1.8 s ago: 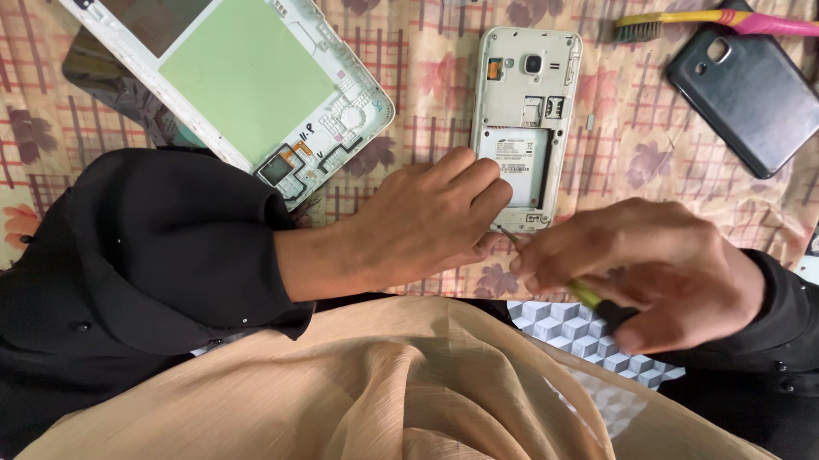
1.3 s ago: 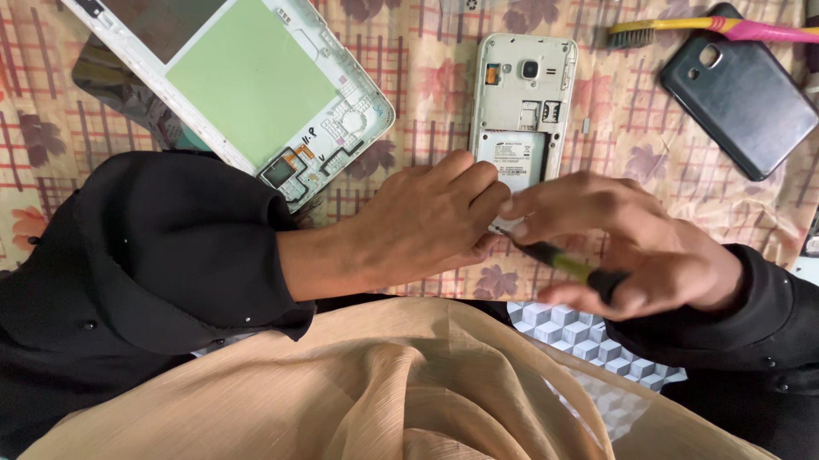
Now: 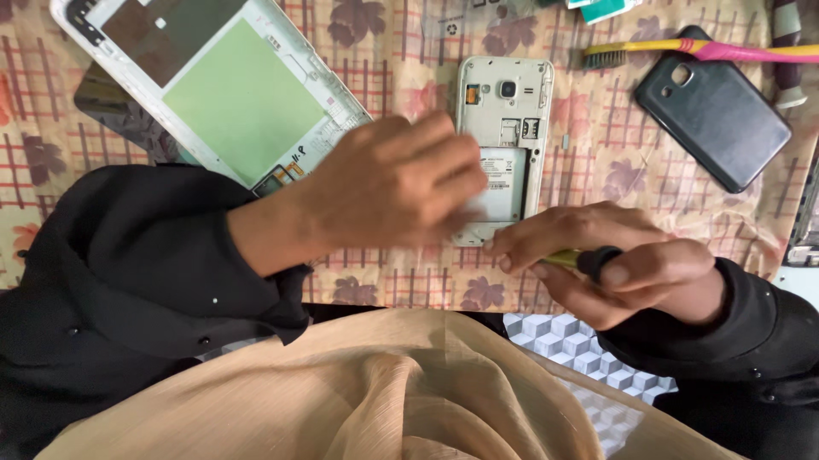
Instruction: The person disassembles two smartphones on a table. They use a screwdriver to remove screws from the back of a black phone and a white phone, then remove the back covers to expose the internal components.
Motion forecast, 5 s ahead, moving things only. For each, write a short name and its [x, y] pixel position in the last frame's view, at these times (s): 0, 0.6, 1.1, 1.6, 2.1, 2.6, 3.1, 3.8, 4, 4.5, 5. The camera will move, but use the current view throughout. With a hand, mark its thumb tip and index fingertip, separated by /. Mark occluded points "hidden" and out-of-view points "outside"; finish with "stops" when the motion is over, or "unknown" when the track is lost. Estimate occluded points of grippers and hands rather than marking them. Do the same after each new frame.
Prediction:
green and black screwdriver: [561, 257] [545, 272] [671, 214] [748, 104] [673, 111] [639, 114] [616, 141] [582, 115] [578, 115] [588, 145] [583, 145]
left hand: [483, 215]/[464, 176] [476, 173]/[503, 106] [473, 178]/[499, 107] [474, 196]/[501, 130] [475, 205]/[495, 138] [474, 206]/[496, 140] [477, 205]/[497, 137] [470, 185]/[487, 90] [474, 157]/[487, 82] [486, 180]/[488, 67] [490, 196]/[513, 60]
right hand: [547, 278]/[594, 272] [565, 315]/[526, 264] [671, 220]/[666, 205] [712, 123]/outside [622, 119]/[775, 113] [591, 126]/[727, 110] [565, 140]/[579, 117] [565, 128]/[611, 93] [562, 154]/[641, 104] [580, 170]/[656, 143] [569, 180]/[648, 147]

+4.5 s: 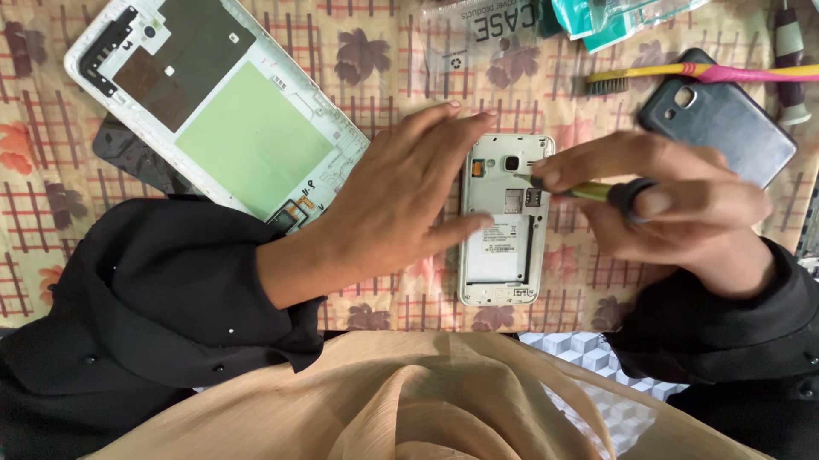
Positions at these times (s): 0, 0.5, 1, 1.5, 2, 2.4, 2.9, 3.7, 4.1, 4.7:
green and black screwdriver: [584, 189] [578, 192] [660, 162] [640, 146] [640, 146] [646, 149] [641, 151] [635, 156] [646, 143] [651, 127]
left hand: [489, 220]/[484, 119] [494, 232]/[507, 111] [490, 227]/[507, 125] [491, 225]/[505, 130] [490, 223]/[504, 130] [492, 225]/[505, 131] [491, 225]/[504, 132] [493, 225]/[503, 126] [498, 218]/[499, 126] [463, 161]/[468, 146]
right hand: [579, 209]/[646, 192] [569, 220]/[638, 198] [620, 156]/[656, 132] [606, 145]/[618, 133] [608, 143]/[635, 119] [623, 151]/[628, 127] [601, 151]/[617, 127] [632, 155]/[717, 131] [602, 151]/[698, 122] [582, 150]/[702, 96]

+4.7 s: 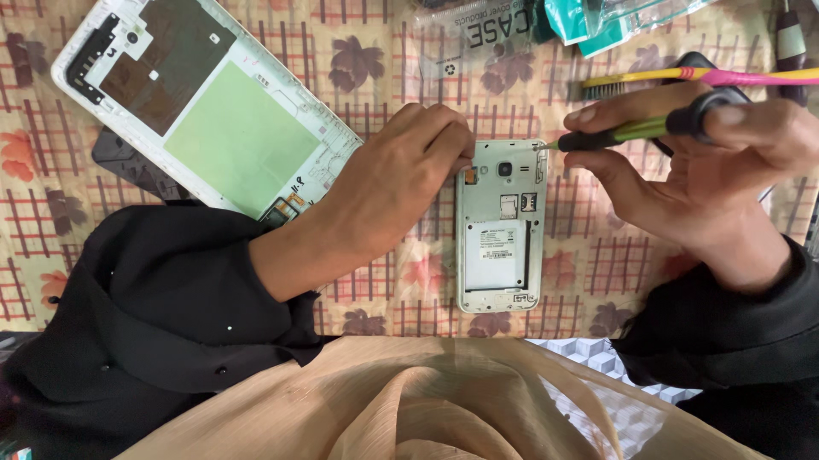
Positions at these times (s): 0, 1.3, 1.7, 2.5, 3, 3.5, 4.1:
green and black screwdriver: [639, 130] [613, 142] [634, 144] [621, 134] [623, 126] [639, 111] [598, 137]
left hand: [458, 165]/[463, 150] [488, 215]/[481, 129] [489, 219]/[491, 136] [486, 215]/[490, 137] [487, 214]/[491, 137] [490, 216]/[491, 140] [489, 209]/[492, 94]
right hand: [574, 153]/[684, 101] [572, 173]/[686, 122] [583, 152]/[695, 124] [574, 155]/[677, 112] [564, 150]/[675, 91] [613, 122]/[707, 82] [554, 135]/[669, 108]

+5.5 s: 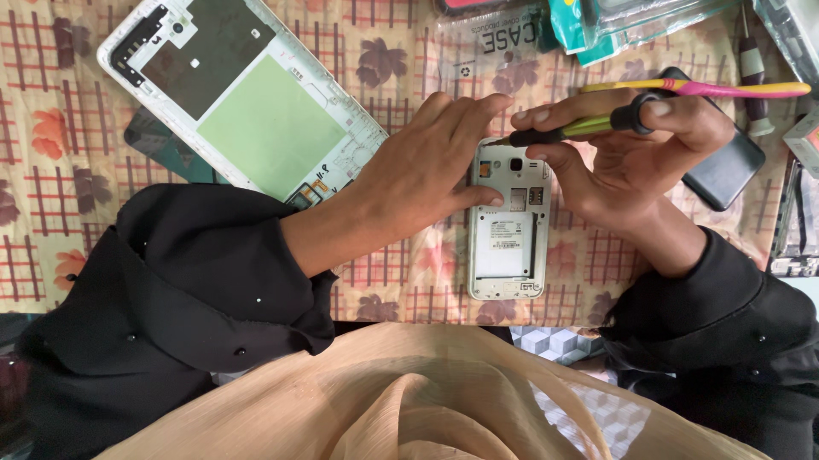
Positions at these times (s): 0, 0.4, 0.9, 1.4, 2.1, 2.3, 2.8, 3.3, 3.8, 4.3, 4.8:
green and black screwdriver: [576, 128] [572, 128] [529, 99] [540, 111] [528, 120] [520, 107] [546, 95] [537, 119] [542, 142] [626, 140] [553, 126]
left hand: [498, 207]/[500, 93] [497, 207]/[500, 96] [498, 210]/[487, 124] [497, 207]/[489, 128] [497, 202]/[492, 132] [497, 202]/[489, 128] [491, 186]/[487, 138] [480, 154]/[482, 141] [481, 150]/[485, 133] [465, 124]/[466, 106] [466, 167]/[479, 122]
right hand: [542, 136]/[627, 98] [534, 137]/[622, 86] [521, 133]/[561, 68] [530, 133]/[587, 83] [498, 155]/[541, 105] [511, 124]/[558, 73] [526, 111]/[595, 54] [524, 152]/[601, 104] [537, 148]/[594, 120] [599, 130]/[639, 112] [528, 141]/[620, 110]

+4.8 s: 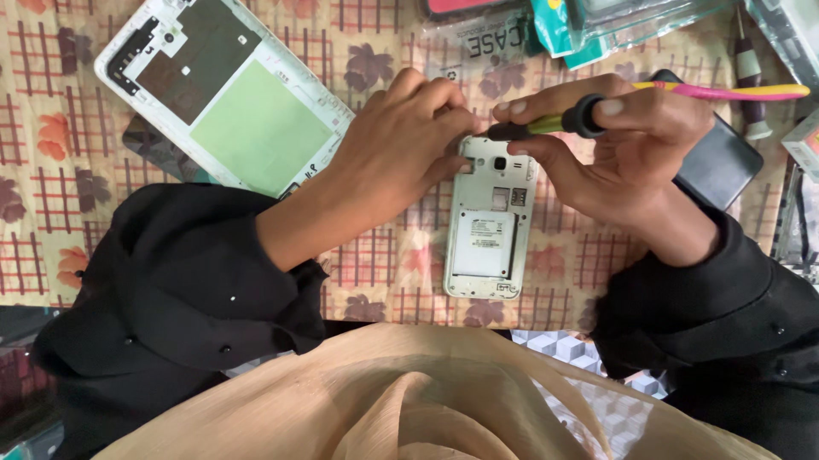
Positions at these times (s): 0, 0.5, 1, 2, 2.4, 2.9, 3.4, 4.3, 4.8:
green and black screwdriver: [541, 125] [530, 125] [541, 122] [591, 132] [587, 142] [643, 128] [627, 118] [607, 110] [610, 136]
left hand: [461, 167]/[473, 123] [463, 164]/[474, 133] [464, 152]/[471, 136] [450, 147]/[452, 121] [453, 146]/[444, 129] [391, 97]/[389, 95] [482, 231]/[476, 163] [479, 204]/[485, 161] [482, 221]/[482, 168]
right hand: [518, 141]/[603, 108] [510, 138]/[583, 93] [513, 137]/[580, 99] [555, 151]/[623, 107] [540, 155]/[631, 117] [577, 140]/[727, 107] [563, 138]/[693, 94] [559, 138]/[652, 90] [561, 144]/[639, 108]

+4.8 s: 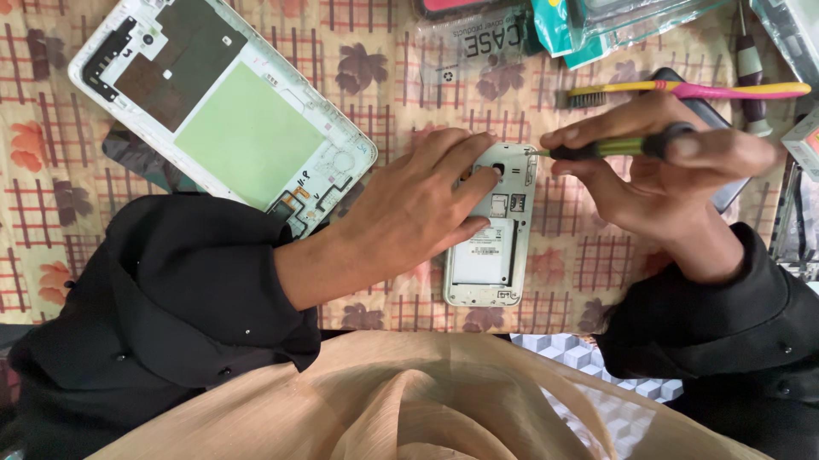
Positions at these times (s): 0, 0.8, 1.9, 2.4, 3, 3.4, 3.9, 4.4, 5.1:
green and black screwdriver: [614, 147] [588, 177] [596, 181] [588, 180] [607, 189] [607, 186] [594, 286] [553, 277] [539, 273]
left hand: [482, 228]/[482, 176] [482, 224]/[485, 175] [482, 221]/[487, 170] [479, 224]/[486, 170] [471, 211]/[488, 157] [478, 213]/[477, 158] [483, 242]/[486, 149] [477, 241]/[486, 142] [456, 259]/[487, 148]
right hand: [563, 152]/[646, 120] [549, 174]/[630, 154] [570, 192]/[588, 162] [553, 186]/[627, 162] [551, 191]/[646, 171] [550, 200]/[629, 195] [529, 257]/[542, 250] [509, 258]/[512, 249] [500, 277]/[501, 260]

